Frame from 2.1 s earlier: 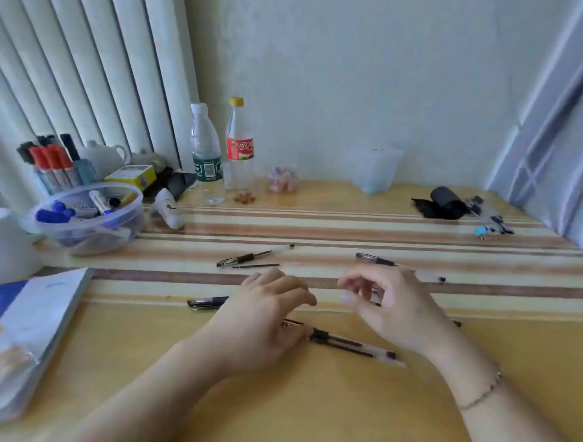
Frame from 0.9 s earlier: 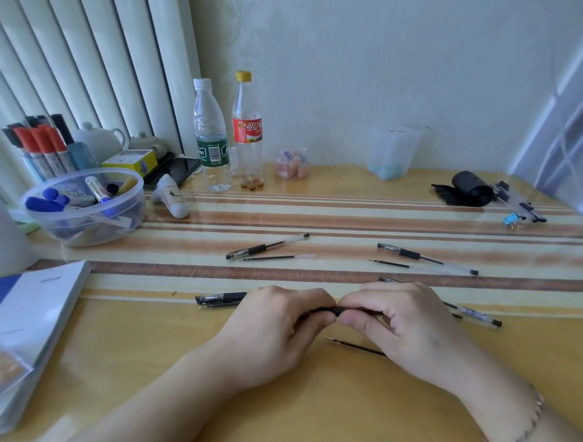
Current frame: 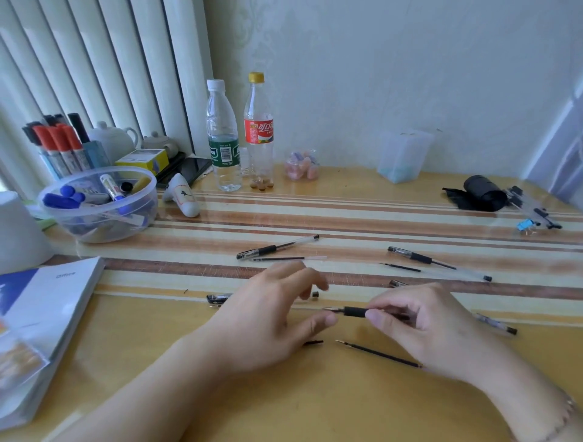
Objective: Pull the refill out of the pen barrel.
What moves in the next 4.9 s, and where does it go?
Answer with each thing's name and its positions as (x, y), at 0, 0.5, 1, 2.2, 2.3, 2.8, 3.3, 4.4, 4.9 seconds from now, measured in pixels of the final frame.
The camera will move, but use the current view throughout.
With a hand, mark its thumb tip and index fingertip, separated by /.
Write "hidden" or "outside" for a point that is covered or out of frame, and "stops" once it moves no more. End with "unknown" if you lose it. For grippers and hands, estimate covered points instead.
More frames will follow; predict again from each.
clear gel pen with black grip: (378, 314) (359, 307) (358, 297) (415, 297) (420, 299) (406, 336) (401, 340) (415, 274) (412, 278)
black ink refill: hidden hidden hidden (357, 290) (365, 302) (371, 331) stops
black ink refill: (394, 358) (394, 358) (394, 358) (394, 358) (394, 358) (389, 357) (364, 342) (335, 264) (336, 266)
left hand: (338, 316)/(330, 293) (324, 300)/(310, 317) (318, 290)/(304, 309) (307, 276)/(309, 289) (303, 273)/(305, 283) (305, 282)/(318, 278) (347, 323)/(355, 318) (284, 263)/(298, 263) (286, 263)/(300, 263)
right hand: (368, 313)/(363, 319) (354, 305)/(363, 312) (363, 310)/(369, 295) (392, 297)/(381, 301) (400, 306)/(416, 313) (392, 376)/(395, 351) (387, 357)/(389, 352) (407, 279)/(381, 254) (401, 284)/(378, 262)

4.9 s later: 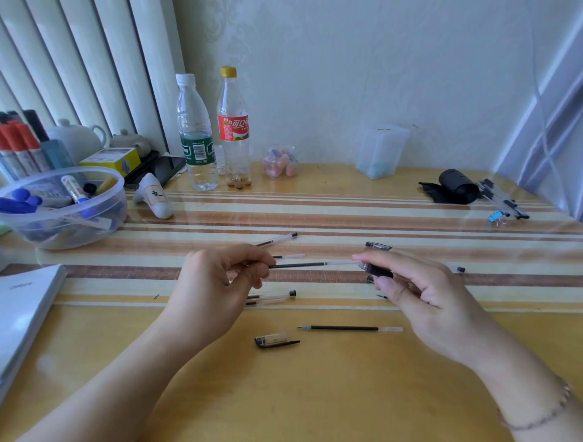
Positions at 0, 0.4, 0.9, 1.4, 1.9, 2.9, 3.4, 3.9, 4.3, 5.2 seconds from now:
clear gel pen with black grip: (387, 272) (391, 285) (401, 264) (360, 292) (355, 296) (345, 295) (344, 300) (337, 307) (339, 293) (345, 301)
clear pen cap with black clip: (275, 341) (275, 341) (275, 341) (275, 341) (275, 341) (275, 341) (275, 341) (275, 341) (275, 341) (287, 301)
black ink refill: (312, 264) (316, 275) (385, 212) hidden hidden hidden hidden hidden hidden hidden
silver pen tip cone: hidden hidden hidden (293, 267) (304, 280) (306, 284) (306, 289) (301, 304) (304, 286) (303, 301)
left hand: (260, 263)/(273, 263) (260, 272)/(276, 270) (243, 229)/(242, 212) (294, 271)/(293, 265) (305, 283)/(305, 277) (303, 285)/(300, 280) (304, 288)/(300, 286) (295, 299)/(294, 312) (308, 293)/(300, 285) (300, 308)/(293, 300)
right hand: (377, 280)/(353, 258) (370, 286)/(350, 271) (396, 243)/(373, 245) (339, 294)/(323, 266) (333, 297)/(314, 271) (337, 306)/(342, 295) (333, 307)/(335, 303) (335, 304)/(347, 317) (339, 296)/(337, 303) (342, 308)/(341, 299)

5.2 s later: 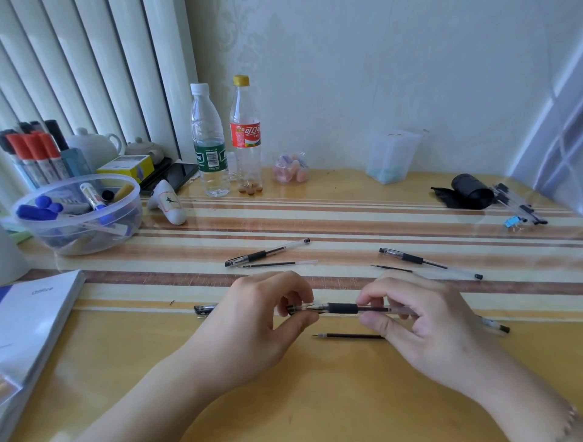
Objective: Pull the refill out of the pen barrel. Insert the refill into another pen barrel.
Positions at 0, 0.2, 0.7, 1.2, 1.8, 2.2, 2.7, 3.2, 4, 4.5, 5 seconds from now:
clear gel pen with black grip: (363, 309) (374, 297) (358, 313) (345, 356) (343, 361) stops
clear pen cap with black clip: (305, 309) (301, 297) (308, 312) (296, 358) (295, 362) stops
black ink refill: (363, 336) (363, 336) (363, 336) (363, 336) (370, 355) (358, 355) stops
silver pen tip cone: (320, 308) (330, 293) hidden hidden hidden hidden hidden hidden hidden hidden hidden
clear gel pen with black grip: hidden hidden hidden hidden (251, 305) (253, 306) (286, 289) (331, 264) (324, 281) (314, 277) (310, 278)
clear pen cap with black clip: (204, 310) (204, 310) (204, 310) hidden hidden hidden hidden (253, 264) hidden hidden hidden
silver pen tip cone: hidden hidden hidden hidden hidden hidden hidden (288, 259) (280, 281) hidden hidden
left hand: (317, 315)/(310, 307) (308, 302)/(303, 295) (318, 319)/(317, 310) (312, 323)/(303, 310) (251, 316)/(268, 296) (248, 307)/(261, 300) (273, 289)/(282, 287) (248, 274)/(250, 263) (292, 292)/(286, 274) (278, 264)/(256, 292) (272, 260)/(252, 292)
right hand: (361, 316)/(358, 307) (370, 306)/(369, 297) (353, 319)/(354, 316) (339, 370)/(339, 341) (346, 374)/(337, 336) (371, 274)/(366, 277) (301, 284)/(311, 295) (355, 261)/(353, 282) (347, 273)/(349, 299) (334, 274)/(330, 274) (327, 289)/(332, 285)

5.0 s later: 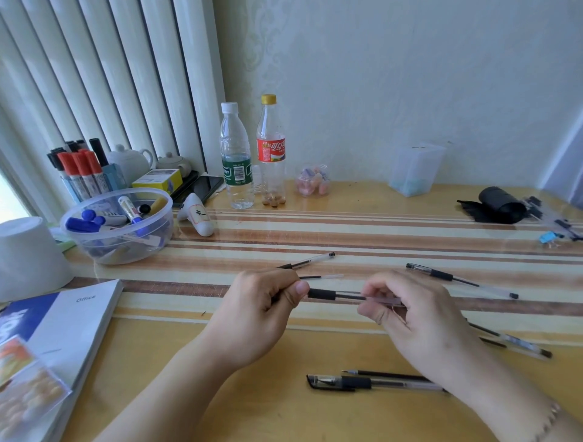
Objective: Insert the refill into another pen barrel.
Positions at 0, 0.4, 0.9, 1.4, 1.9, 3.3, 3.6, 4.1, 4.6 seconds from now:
clear gel pen with black grip: (342, 295) (341, 295) (349, 292) (390, 293) (345, 320) (380, 292) stops
black ink refill: hidden hidden (306, 286) (329, 289) (301, 291) stops
black ink refill: hidden hidden hidden hidden (290, 287) (308, 281) (307, 281) (310, 285) (335, 270)
left hand: (304, 276)/(285, 307) (305, 273)/(288, 307) (293, 267)/(282, 299) (288, 267)/(277, 295) (276, 279)/(276, 277) (284, 276)/(292, 282) (287, 279)/(293, 283) (286, 278)/(293, 281) (300, 266)/(304, 259)
right hand: (360, 306)/(364, 303) (359, 302)/(351, 299) (362, 299)/(352, 290) (365, 301)/(369, 317) (327, 328)/(340, 327) (376, 296)/(360, 285) (373, 299)/(356, 285) (374, 299)/(355, 286) (371, 298)/(360, 301)

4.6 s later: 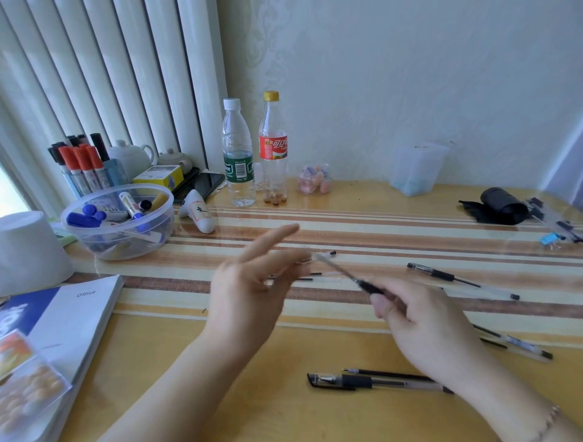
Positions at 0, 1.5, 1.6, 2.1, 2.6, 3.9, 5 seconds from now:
clear gel pen with black grip: (380, 293) (362, 311) (368, 313) (361, 313) (364, 307) (363, 297) (399, 275)
clear pen cap with black clip: hidden hidden hidden hidden hidden (299, 296) (355, 270)
silver pen tip cone: hidden (333, 306) (331, 304) (331, 304) (327, 303) (323, 295) hidden
left hand: (301, 264)/(306, 257) (338, 310)/(329, 309) (335, 308)/(327, 305) (331, 310)/(325, 307) (335, 299)/(332, 298) (319, 300)/(322, 287) (296, 288)/(301, 270)
right hand: (372, 296)/(362, 299) (352, 309)/(365, 322) (347, 329)/(361, 317) (359, 309)/(363, 319) (356, 318)/(366, 313) (369, 302)/(357, 292) (405, 278)/(392, 272)

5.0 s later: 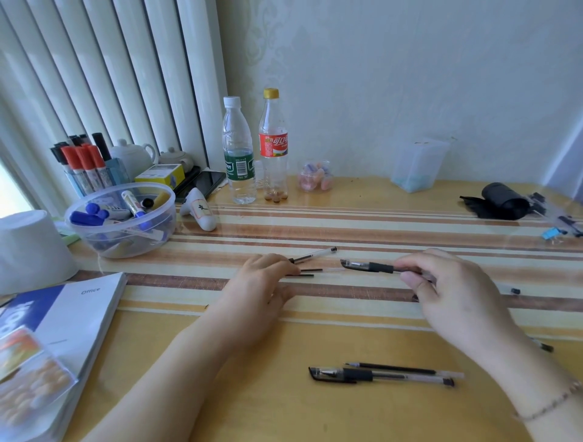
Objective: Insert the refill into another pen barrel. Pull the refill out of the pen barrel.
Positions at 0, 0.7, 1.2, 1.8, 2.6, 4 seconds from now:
clear gel pen with black grip: (399, 270) (392, 271) (343, 289) (307, 305) (345, 300) (345, 300)
clear pen cap with black clip: (355, 265) (351, 263) (299, 286) hidden hidden hidden
black ink refill: (305, 275) (302, 288) (311, 314) (314, 311) hidden hidden
clear gel pen with black grip: (483, 322) (483, 322) (483, 322) (483, 322) (482, 289) (423, 276)
left hand: (297, 284)/(302, 266) (300, 287)/(300, 274) (308, 317)/(309, 291) (314, 309)/(314, 297) (381, 305)/(378, 268) (355, 268)/(344, 286)
right hand: (405, 273)/(392, 267) (398, 273)/(386, 263) (358, 296)/(347, 289) (454, 301)/(463, 299) (450, 284)/(451, 291) (403, 268)/(396, 293)

